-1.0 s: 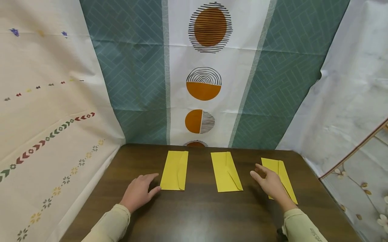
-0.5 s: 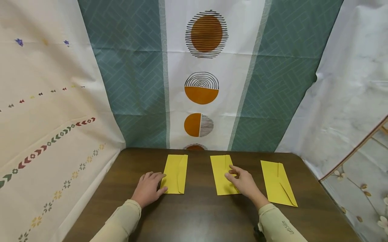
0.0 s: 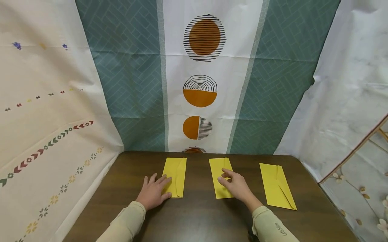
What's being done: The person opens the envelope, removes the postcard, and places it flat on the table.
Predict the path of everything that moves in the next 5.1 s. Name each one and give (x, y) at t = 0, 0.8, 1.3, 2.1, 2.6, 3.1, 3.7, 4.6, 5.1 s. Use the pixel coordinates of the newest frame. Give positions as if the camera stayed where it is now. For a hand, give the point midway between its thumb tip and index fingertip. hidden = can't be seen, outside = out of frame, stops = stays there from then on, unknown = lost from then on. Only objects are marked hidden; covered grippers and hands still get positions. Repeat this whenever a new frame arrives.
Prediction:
right hand: (218, 175) (211, 177) (192, 181) (171, 185) (172, 182) (174, 180) stops

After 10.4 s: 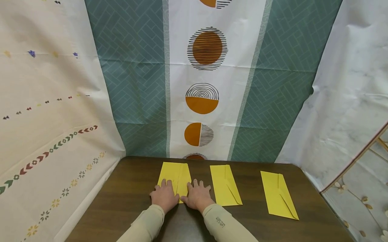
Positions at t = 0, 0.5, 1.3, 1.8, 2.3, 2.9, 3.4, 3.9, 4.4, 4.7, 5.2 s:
right hand: (183, 191) (183, 191) (181, 171) (183, 175) (180, 179) (176, 180) (177, 182) (182, 180) stops

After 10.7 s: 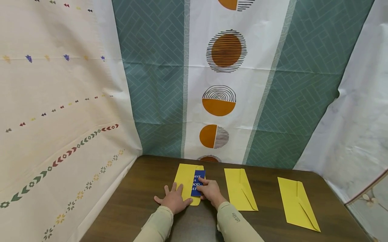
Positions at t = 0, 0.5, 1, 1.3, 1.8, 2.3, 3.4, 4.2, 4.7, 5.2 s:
blue postcard with white lettering: (198, 183) (198, 184) (198, 183) (199, 183) (201, 183) (201, 183) (202, 184) (205, 184) stops
right hand: (196, 183) (196, 184) (196, 183) (198, 183) (200, 183) (201, 183) (204, 184) (206, 184) stops

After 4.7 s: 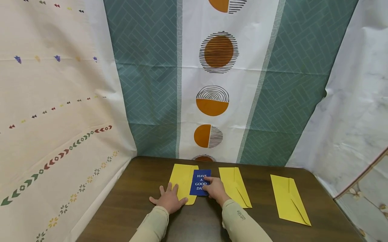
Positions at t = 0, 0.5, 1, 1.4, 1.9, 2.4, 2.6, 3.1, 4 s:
blue postcard with white lettering: (201, 183) (202, 183) (202, 183) (204, 183) (206, 182) (209, 182) (210, 182) (210, 182) (202, 184)
right hand: (202, 183) (203, 183) (204, 183) (205, 183) (207, 182) (211, 182) (211, 182) (212, 183) (203, 184)

